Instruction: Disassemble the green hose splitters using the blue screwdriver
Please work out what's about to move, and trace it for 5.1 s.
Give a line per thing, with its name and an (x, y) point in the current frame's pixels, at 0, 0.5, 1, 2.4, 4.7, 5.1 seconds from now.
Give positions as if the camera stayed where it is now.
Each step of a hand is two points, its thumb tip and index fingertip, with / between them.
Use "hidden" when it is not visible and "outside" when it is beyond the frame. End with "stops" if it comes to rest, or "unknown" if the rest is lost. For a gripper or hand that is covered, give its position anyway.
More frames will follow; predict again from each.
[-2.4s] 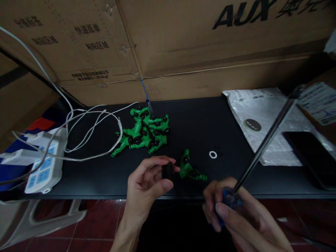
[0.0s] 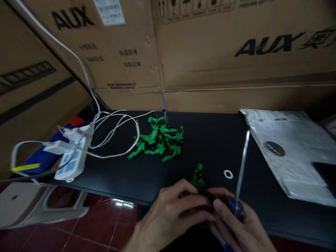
blue-handled screwdriver: (238, 193) (245, 187) (251, 183) (265, 195) (268, 155) (268, 155)
black threaded adapter ring: (208, 203) (209, 197) (210, 193) (184, 163) (189, 172) (192, 175)
round green pin badge: (275, 148) (275, 148) (275, 148) (275, 148) hidden (226, 192)
small white washer: hidden hidden hidden (183, 163) (189, 171) (192, 175)
left hand: (214, 222)/(211, 206) (209, 215)/(211, 207) (212, 206)/(212, 201) (189, 170)/(185, 152) (198, 185)/(188, 162) (200, 188)/(191, 165)

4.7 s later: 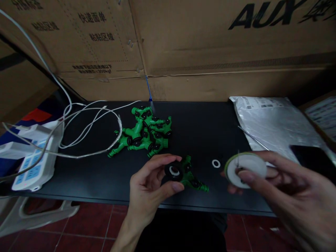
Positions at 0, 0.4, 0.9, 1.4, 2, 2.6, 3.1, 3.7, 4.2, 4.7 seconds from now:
black threaded adapter ring: (174, 172) (177, 174) (168, 164) (176, 166) (178, 170) (176, 172) (176, 175) (179, 177) stops
round green pin badge: hidden (216, 191) (215, 180) (206, 180) (208, 192) (209, 197) (205, 198) (200, 199) stops
small white washer: (174, 171) (177, 174) (168, 166) hidden hidden hidden hidden hidden hidden hidden
left hand: (185, 186)/(173, 160) (187, 188)/(176, 163) (162, 158)/(175, 157) (169, 161)/(175, 153) (173, 173)/(175, 161) (176, 178)/(172, 165) (179, 181)/(170, 169) (179, 184)/(174, 170) stops

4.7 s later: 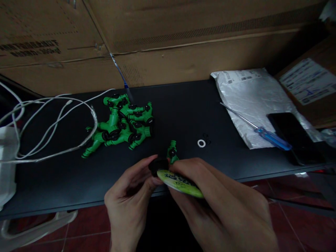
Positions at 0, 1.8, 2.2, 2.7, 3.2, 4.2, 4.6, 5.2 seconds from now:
black threaded adapter ring: (159, 167) (158, 174) (158, 171) (158, 170) (155, 157) (179, 160) (183, 166) (209, 155)
round green pin badge: (180, 183) hidden (177, 192) (185, 194) (236, 153) (235, 144) stops
small white washer: hidden hidden hidden hidden hidden hidden (182, 172) (193, 139)
left hand: (161, 172)/(150, 158) (155, 177)/(149, 168) (157, 177)/(150, 166) (157, 174)/(147, 163) (157, 166)/(149, 153) (178, 168)/(180, 168) (181, 170)/(182, 176) (193, 141)/(195, 141)

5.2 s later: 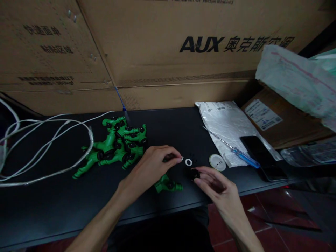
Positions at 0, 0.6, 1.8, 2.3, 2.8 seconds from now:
blue-handled screwdriver: (231, 148) (231, 148) (236, 145) (219, 151) (172, 166)
black threaded adapter ring: (194, 174) (189, 173) (187, 168) stops
green Y hose splitter: (165, 183) (165, 183) (163, 170) (156, 181) (162, 181)
left hand: (180, 160)/(182, 160) (172, 152)/(175, 152) (164, 179)/(159, 158) (154, 188)/(153, 173) (161, 184)/(159, 174)
right hand: (194, 178)/(195, 170) (190, 180)/(190, 175) (241, 154)/(242, 151) unknown

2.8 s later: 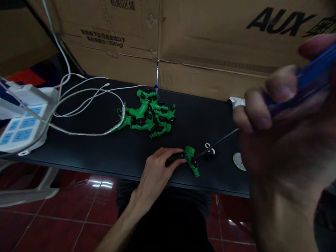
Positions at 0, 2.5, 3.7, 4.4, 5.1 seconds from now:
blue-handled screwdriver: (235, 131) (169, 140) hidden hidden hidden

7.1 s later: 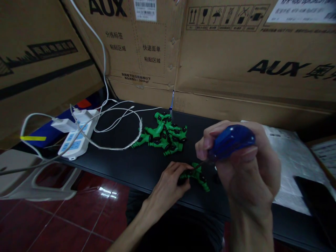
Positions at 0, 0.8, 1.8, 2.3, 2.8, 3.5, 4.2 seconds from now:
blue-handled screwdriver: (213, 155) (225, 149) (212, 152) (211, 152) (211, 153) (227, 145) (232, 144)
green Y hose splitter: (196, 173) (196, 174) (202, 185) (202, 184) (201, 182) (205, 179) (205, 178)
left hand: (186, 180)/(194, 169) (187, 180)/(194, 170) (194, 172)/(205, 175) (197, 175)/(202, 170) (195, 171)/(204, 169) (201, 170)/(202, 172) (202, 168)/(208, 171)
right hand: (238, 148)/(226, 132) (228, 148)/(252, 130) (244, 132)/(206, 133) unknown

